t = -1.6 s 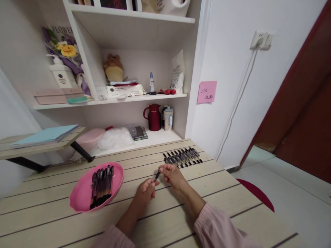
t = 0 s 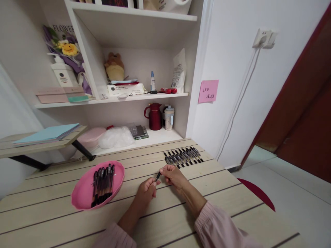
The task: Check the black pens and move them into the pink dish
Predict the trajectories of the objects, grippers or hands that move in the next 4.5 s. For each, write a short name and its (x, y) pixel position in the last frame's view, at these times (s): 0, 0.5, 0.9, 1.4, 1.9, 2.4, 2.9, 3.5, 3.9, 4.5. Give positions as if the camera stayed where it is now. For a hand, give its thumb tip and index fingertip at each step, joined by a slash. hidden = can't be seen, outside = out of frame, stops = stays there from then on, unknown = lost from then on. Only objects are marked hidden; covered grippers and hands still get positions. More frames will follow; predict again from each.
black pen: (156, 179) (156, 176) (154, 174) (154, 175) (152, 173) (152, 172) (153, 172) (158, 174) stops
clear and black pen cap: hidden hidden hidden hidden hidden (161, 162) (161, 168) (168, 159) (163, 167) (161, 168)
left hand: (158, 183)/(160, 182) (158, 180)/(159, 177) (157, 177)/(158, 174) (156, 178)/(158, 174) (154, 176)/(156, 172) (153, 175)/(155, 172) (154, 176)/(155, 172) (158, 180)/(160, 177) (157, 181)/(160, 178) (156, 181)/(160, 181)
right hand: (160, 169)/(162, 171) (160, 167)/(159, 166) (159, 165)/(158, 165) (159, 167)/(158, 167) (173, 156)/(173, 159) (166, 165)/(166, 163) (163, 173)/(164, 172) (167, 161)/(170, 162) (160, 169)/(161, 168) (158, 171)/(161, 173)

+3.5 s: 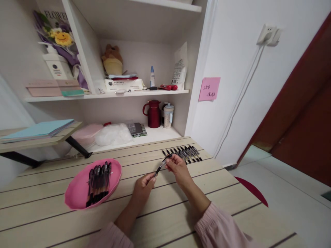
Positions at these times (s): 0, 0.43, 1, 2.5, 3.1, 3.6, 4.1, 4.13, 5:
black pen: hidden hidden (166, 158) (166, 158) (165, 159) (137, 176) (145, 180) (145, 181) (151, 177)
clear and black pen cap: (167, 158) (161, 166) (160, 167) hidden hidden hidden hidden hidden hidden
left hand: (156, 179)/(158, 175) (155, 180)/(158, 177) (154, 180)/(158, 179) (144, 180)/(147, 176) (153, 188)/(157, 188) (142, 175)/(142, 176) (148, 178)/(149, 180) (148, 178)/(149, 181) (152, 180)/(154, 182)
right hand: (166, 160)/(168, 160) (158, 168)/(159, 166) (157, 170)/(159, 172) (170, 166)/(171, 167) (171, 166)/(172, 167) (153, 175)/(155, 178) (173, 166)/(174, 168) (173, 166)/(174, 168) (167, 163)/(168, 167)

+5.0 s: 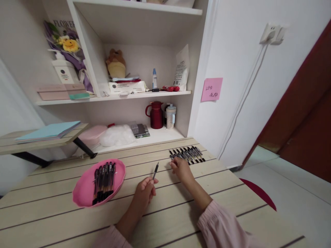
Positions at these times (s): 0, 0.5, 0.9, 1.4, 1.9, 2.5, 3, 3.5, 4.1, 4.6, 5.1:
left hand: (155, 180)/(157, 182) (159, 184)/(161, 185) (160, 185)/(162, 187) (159, 184)/(161, 184) (159, 184)/(161, 183) (158, 184)/(161, 183) (158, 184)/(161, 183) (158, 185)/(160, 182) (157, 184)/(158, 180) (155, 182)/(157, 179) (154, 181)/(156, 179)
right hand: (170, 164)/(171, 167) (168, 163)/(168, 160) (168, 167)/(167, 159) (165, 168)/(164, 161) (164, 168)/(165, 169) (164, 168)/(166, 169) (164, 167)/(163, 168) (163, 170)/(164, 170) (163, 169)/(162, 168) (176, 153)/(176, 157) (172, 162)/(171, 161)

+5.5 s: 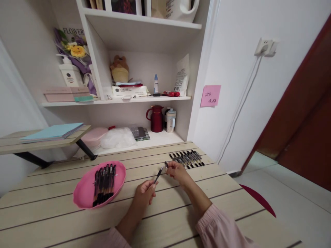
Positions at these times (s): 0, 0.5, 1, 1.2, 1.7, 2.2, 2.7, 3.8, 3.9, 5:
black pen: (156, 178) (158, 180) (160, 179) (159, 180) (159, 179) (117, 161) (93, 182) hidden hidden hidden
black pen: hidden hidden (173, 161) (173, 161) (173, 161) (173, 161) (173, 161) (174, 161) (173, 162) (147, 180)
clear and black pen cap: (166, 165) (171, 164) (165, 171) (164, 171) (163, 172) (121, 154) hidden hidden hidden hidden
left hand: (156, 184)/(158, 182) (158, 186)/(160, 184) (159, 186)/(160, 184) (158, 187)/(160, 185) (157, 187)/(158, 188) (113, 172)/(113, 170) (93, 185)/(93, 189) (154, 191)/(158, 190) (155, 189)/(157, 187) (147, 181)/(151, 182)
right hand: (165, 169)/(167, 170) (173, 161)/(172, 162) (163, 170)/(164, 171) (162, 171)/(163, 173) (163, 170)/(164, 175) (161, 173)/(161, 179) (160, 175)/(161, 181) (180, 170)/(182, 170) (178, 171)/(179, 172) (181, 167)/(182, 169)

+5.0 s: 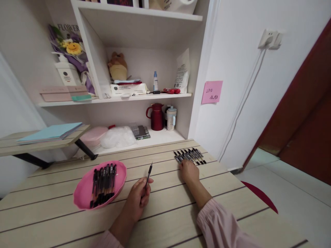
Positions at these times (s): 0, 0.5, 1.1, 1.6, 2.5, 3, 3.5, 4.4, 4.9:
black pen: (147, 180) (155, 182) (156, 181) (155, 182) (156, 182) (156, 182) (156, 182) (151, 177) (150, 176)
left hand: (148, 180)/(152, 182) (155, 184)/(158, 186) (155, 184)/(158, 187) (155, 184)/(156, 187) (155, 185)/(157, 186) (155, 186)/(157, 187) (156, 186)/(157, 188) (151, 180)/(155, 183) (150, 179)/(154, 181)
right hand: (182, 166)/(183, 167) (167, 166)/(166, 166) (163, 169)/(164, 169) (162, 169)/(163, 172) (162, 170)/(164, 173) (162, 171)/(161, 172) (163, 170)/(163, 173) (160, 167)/(157, 165) (154, 164)/(150, 166)

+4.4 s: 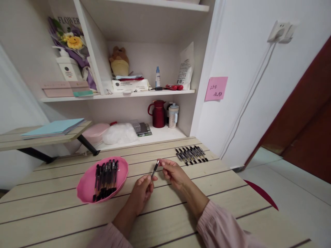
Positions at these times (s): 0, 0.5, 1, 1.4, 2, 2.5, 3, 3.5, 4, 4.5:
black pen: (153, 174) (151, 173) (151, 176) (152, 175) (155, 175) (156, 173) (155, 173) (142, 163) (95, 174) hidden
black pen: hidden hidden hidden hidden hidden (179, 155) (179, 155) (179, 155) (179, 157) (165, 160)
clear and black pen cap: hidden hidden hidden (172, 156) (167, 155) (159, 165) (158, 167) (145, 155) hidden hidden
left hand: (153, 177)/(156, 179) (152, 175)/(155, 177) (153, 176)/(155, 178) (153, 177)/(156, 180) (156, 180)/(157, 182) (155, 179)/(156, 182) (156, 179)/(155, 182) (140, 172)/(140, 169) (95, 177)/(94, 174) (127, 167)/(127, 167)
right hand: (162, 164)/(159, 162) (155, 161)/(152, 162) (177, 156)/(177, 156) (177, 161)/(176, 160) (166, 156)/(169, 152) (157, 168)/(158, 163) (156, 169)/(157, 166) (174, 165)/(175, 167) (185, 166)/(188, 167) (172, 168)/(173, 173)

